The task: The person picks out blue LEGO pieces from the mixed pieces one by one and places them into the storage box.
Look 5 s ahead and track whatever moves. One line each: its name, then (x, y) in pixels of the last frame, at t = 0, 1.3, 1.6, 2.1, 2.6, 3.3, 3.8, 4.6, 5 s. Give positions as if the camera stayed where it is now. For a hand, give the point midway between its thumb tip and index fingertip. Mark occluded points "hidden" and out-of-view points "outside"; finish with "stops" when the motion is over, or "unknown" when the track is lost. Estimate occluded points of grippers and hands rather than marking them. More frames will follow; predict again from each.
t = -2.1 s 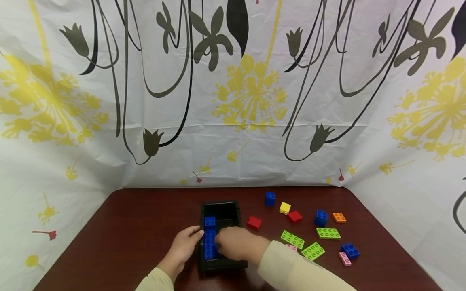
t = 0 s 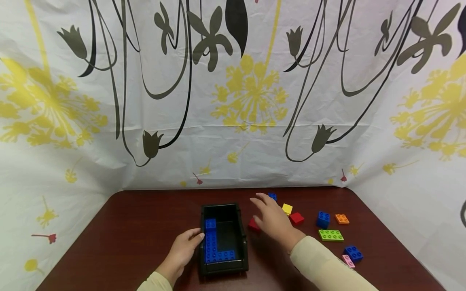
right hand: (256, 208) (270, 197) stops

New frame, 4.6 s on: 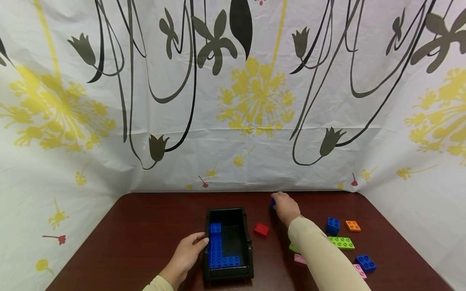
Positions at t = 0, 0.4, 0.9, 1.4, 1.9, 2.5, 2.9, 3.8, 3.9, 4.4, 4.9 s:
small blue square brick: (275, 205) (275, 201) (268, 197) (261, 196) (252, 202) (235, 221) (229, 232) (225, 244) (225, 244) (223, 247) (223, 248)
right hand: (277, 202) (278, 201) (272, 196) (265, 197) (256, 205) (239, 223) (232, 233) (228, 244) (228, 245) (227, 248) (227, 250)

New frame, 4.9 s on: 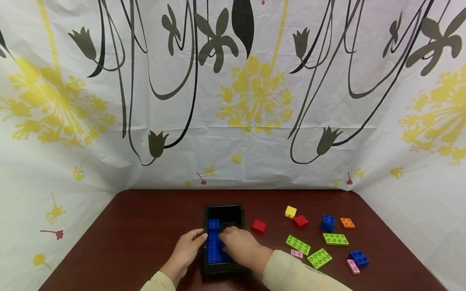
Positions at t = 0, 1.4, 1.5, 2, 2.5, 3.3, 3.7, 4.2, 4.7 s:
right hand: (226, 245) (222, 244) (222, 242) (230, 234) (247, 236) (285, 237) (312, 231) (339, 236) (350, 245)

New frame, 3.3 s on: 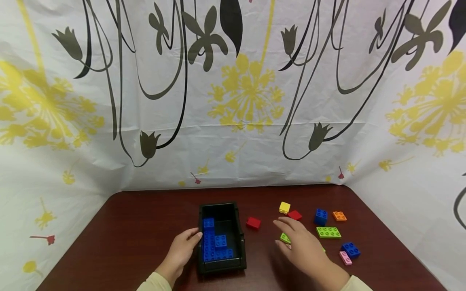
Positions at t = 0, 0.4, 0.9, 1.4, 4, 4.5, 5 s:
blue studded brick: (350, 250) (350, 250) (350, 250) (350, 250) (351, 247) (347, 241) (328, 235)
right hand: (278, 233) (305, 225) (331, 230) (343, 238) (353, 249) (346, 243) (327, 236)

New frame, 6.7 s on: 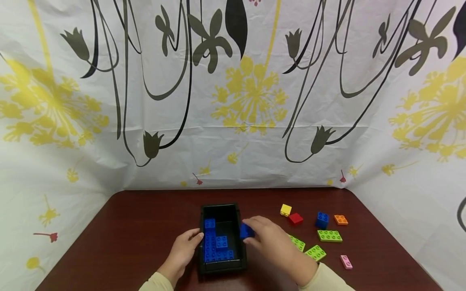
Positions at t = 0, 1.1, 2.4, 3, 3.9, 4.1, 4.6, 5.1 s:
blue studded brick: (246, 231) (220, 225) (219, 230) (218, 232) hidden hidden hidden hidden
right hand: (248, 231) (220, 225) (221, 230) (220, 230) (221, 234) stops

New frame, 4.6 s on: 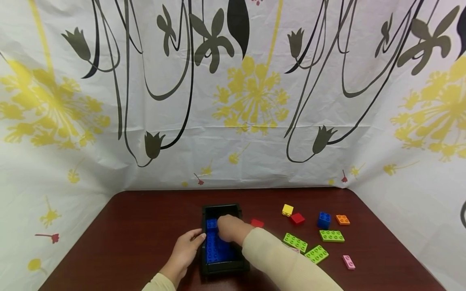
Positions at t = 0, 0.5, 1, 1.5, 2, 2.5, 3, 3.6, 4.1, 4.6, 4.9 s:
right hand: (224, 234) (223, 235) (222, 236) (220, 234) (221, 231) (226, 210) (247, 202) (280, 200) (301, 202) (316, 208) (321, 211)

